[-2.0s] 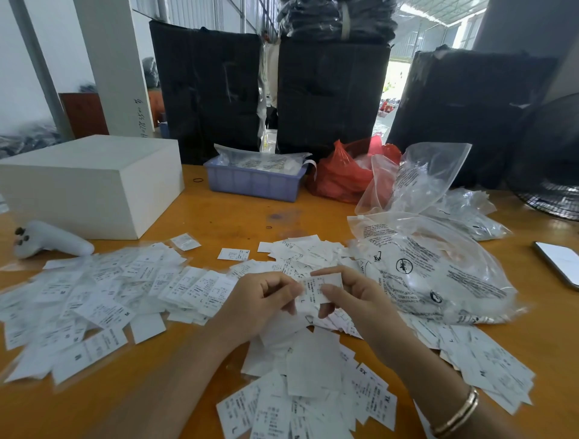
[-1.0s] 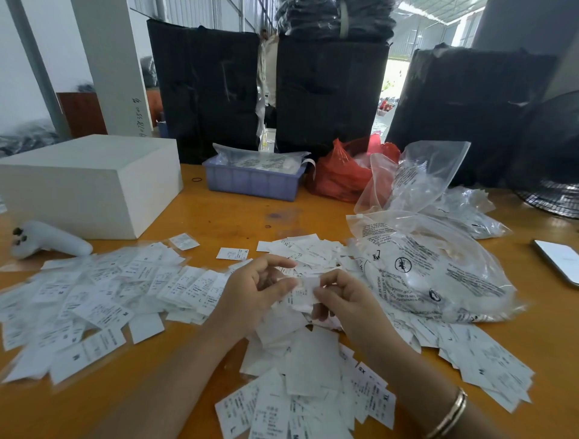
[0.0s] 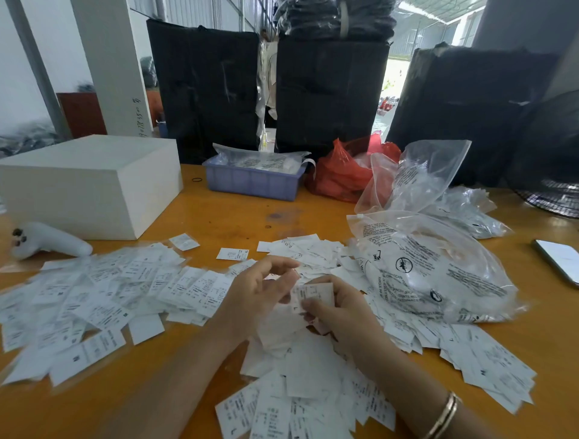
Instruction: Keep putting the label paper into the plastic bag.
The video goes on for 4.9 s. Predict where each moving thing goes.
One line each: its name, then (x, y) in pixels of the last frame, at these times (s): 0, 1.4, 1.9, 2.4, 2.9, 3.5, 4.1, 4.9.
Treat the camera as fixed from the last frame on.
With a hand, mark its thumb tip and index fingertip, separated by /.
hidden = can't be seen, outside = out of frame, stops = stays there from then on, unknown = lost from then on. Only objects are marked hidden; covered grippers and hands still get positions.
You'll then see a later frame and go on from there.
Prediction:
white printed label: (312, 297) (300, 286) (297, 286) (317, 282) (333, 275) (325, 276) (319, 282) (312, 292)
small clear plastic bag: (306, 298) (298, 286) (297, 287) (313, 283) (327, 276) (321, 277) (314, 282) (308, 292)
left hand: (302, 271)/(300, 264) (306, 287)/(304, 288) (305, 288)/(303, 287) (301, 289)/(295, 278) (296, 293)/(300, 272) (307, 297)/(305, 270) (305, 293)/(305, 265) (305, 296)/(307, 275)
right hand: (301, 300)/(303, 294) (313, 279)/(315, 291) (314, 279)/(311, 281) (318, 283)/(315, 290) (335, 274)/(330, 278) (327, 272)/(323, 276) (320, 277)/(318, 282) (317, 286)/(307, 294)

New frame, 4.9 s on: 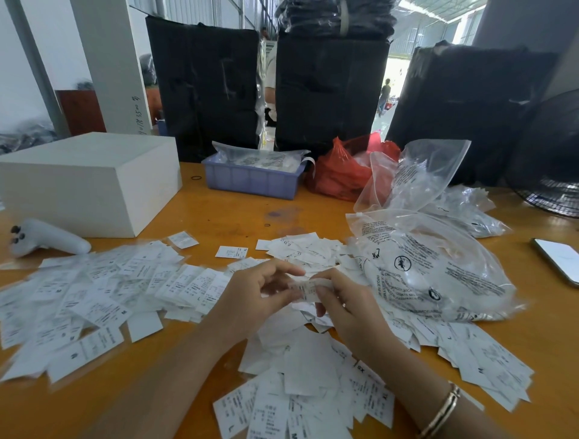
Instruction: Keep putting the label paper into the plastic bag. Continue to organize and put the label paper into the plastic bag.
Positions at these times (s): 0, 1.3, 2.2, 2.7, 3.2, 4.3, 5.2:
small clear plastic bag: hidden hidden (308, 264) (290, 273) (271, 280) (258, 284) (272, 284)
left hand: (304, 293)/(306, 273) (217, 256)/(221, 244) (291, 271)/(292, 256) (277, 271)/(274, 271) (272, 263)/(274, 262) (256, 247)/(263, 259) (283, 266)/(292, 272)
right hand: (316, 284)/(306, 291) (414, 231)/(401, 218) (320, 254)/(321, 251) (324, 275)/(319, 259) (304, 287)/(301, 259) (281, 299)/(266, 284) (312, 282)/(300, 285)

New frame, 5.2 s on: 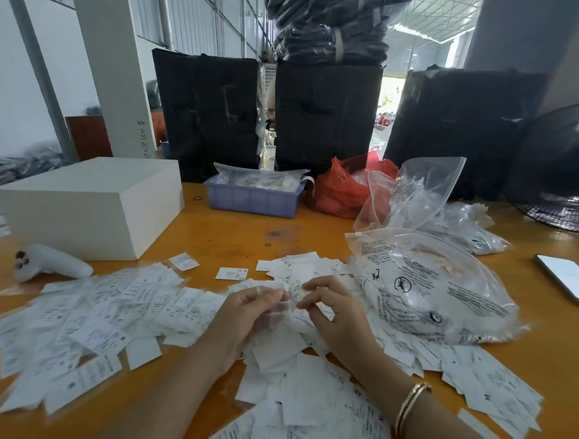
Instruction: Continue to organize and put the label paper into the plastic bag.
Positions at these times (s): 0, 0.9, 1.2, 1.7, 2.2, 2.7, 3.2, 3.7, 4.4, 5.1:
small clear plastic bag: (271, 308) (279, 317) (279, 319) (278, 319) (283, 325) (281, 330) (277, 322) (277, 320) (279, 325) (275, 320)
white printed label: (302, 297) (308, 277) (314, 278) (306, 285) (311, 282) (308, 286) (299, 300) (302, 301) stops
left hand: (282, 290)/(291, 295) (294, 296)/(295, 300) (292, 304)/(288, 305) (292, 303)/(292, 291) (293, 304)/(305, 305) (296, 311)/(295, 316) (291, 304)/(288, 311) (291, 301)/(284, 301) (293, 305)/(291, 312) (285, 299)/(286, 298)
right hand: (311, 304)/(299, 308) (304, 294)/(311, 303) (322, 286)/(319, 288) (317, 286)/(311, 288) (324, 281)/(315, 285) (319, 284)/(314, 285) (309, 296)/(299, 291) (313, 295)/(298, 290) (314, 296)/(299, 292) (316, 293)/(307, 281)

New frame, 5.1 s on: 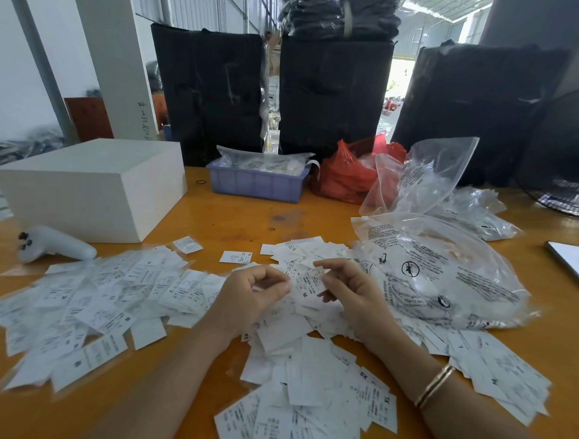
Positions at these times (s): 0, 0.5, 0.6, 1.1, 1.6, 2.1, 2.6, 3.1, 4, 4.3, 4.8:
small clear plastic bag: (280, 303) (285, 306) (286, 307) (288, 308) (290, 307) (285, 301) (288, 310) (289, 312) (289, 310) (291, 313) (293, 297)
white printed label: (311, 284) (318, 294) (317, 295) (319, 295) (317, 288) (317, 287) (314, 292) (316, 296) (319, 292) (317, 298) (299, 293)
left hand: (290, 282)/(291, 281) (295, 284)/(297, 281) (296, 286)/(298, 281) (300, 285)/(300, 290) (300, 282)/(302, 283) (289, 273)/(295, 283) (297, 289)/(298, 290) (299, 288)/(299, 290) (296, 287)/(302, 295) (306, 291)/(302, 296) (296, 278)/(294, 286)
right hand: (321, 277)/(313, 264) (305, 287)/(304, 292) (305, 287)/(304, 290) (306, 286)/(307, 292) (304, 290)/(304, 282) (305, 290)/(304, 279) (307, 296)/(302, 288) (315, 294)/(309, 294) (318, 290)/(312, 289) (315, 296)/(306, 292) (311, 281)/(314, 282)

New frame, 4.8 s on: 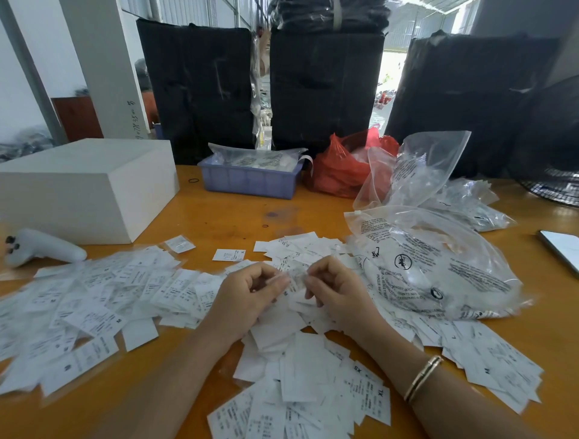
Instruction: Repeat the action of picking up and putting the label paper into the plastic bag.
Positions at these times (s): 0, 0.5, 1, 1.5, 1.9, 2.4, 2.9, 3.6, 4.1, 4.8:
small clear plastic bag: (286, 293) (278, 299) (279, 299) (274, 292) hidden hidden hidden hidden hidden hidden
white printed label: (291, 290) (280, 296) (280, 300) (274, 293) hidden hidden hidden hidden hidden hidden
small clear plastic bag: hidden hidden hidden hidden hidden hidden (353, 228) (248, 283) (248, 283) (259, 289)
white printed label: hidden hidden hidden hidden hidden hidden hidden hidden (295, 285) (296, 269)
left hand: (288, 274)/(287, 282) (285, 271)/(279, 281) (280, 273)/(287, 275) (271, 264)/(275, 265) (208, 264)/(208, 253) (286, 299)/(296, 296) (277, 281)/(290, 275) (249, 254)/(252, 258) (244, 253)/(247, 254) (271, 269)/(270, 267)
right hand: (303, 277)/(306, 277) (299, 298)/(273, 278) (295, 284)/(295, 287) (289, 295)/(289, 303) (370, 224)/(360, 224) (419, 255)/(422, 265) (358, 229)/(356, 228) (285, 293)/(275, 286) (299, 271)/(296, 279) (303, 264)/(309, 262)

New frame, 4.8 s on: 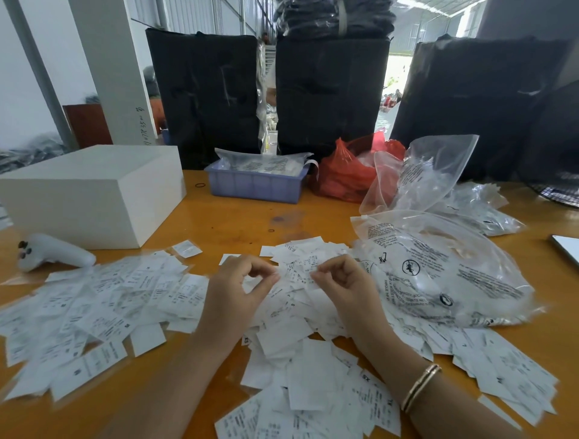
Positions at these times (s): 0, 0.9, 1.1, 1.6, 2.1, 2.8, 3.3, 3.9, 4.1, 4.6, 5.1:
small clear plastic bag: (266, 294) (271, 299) (271, 300) (274, 302) (272, 296) (276, 307) stops
white printed label: (303, 274) (311, 276) (307, 279) (303, 285) (319, 262) (307, 274) (307, 279) (317, 256) (336, 254) (324, 265) (320, 276)
left hand: (278, 275)/(277, 272) (281, 283)/(279, 275) (283, 283)/(279, 276) (285, 284)/(284, 275) (274, 267)/(285, 265) (285, 280)/(287, 298) (287, 280)/(293, 284) (283, 278)/(290, 280) (285, 282)/(289, 283) (289, 285)/(288, 284) (286, 282)/(284, 280)
right hand: (310, 269)/(316, 267) (311, 275)/(306, 271) (308, 279)/(301, 274) (301, 283)/(294, 280) (319, 269)/(322, 250) (314, 271)/(312, 265) (305, 280)/(297, 269) (327, 265)/(330, 262) (332, 260)/(347, 268) (326, 263)/(342, 270) (310, 273)/(306, 263)

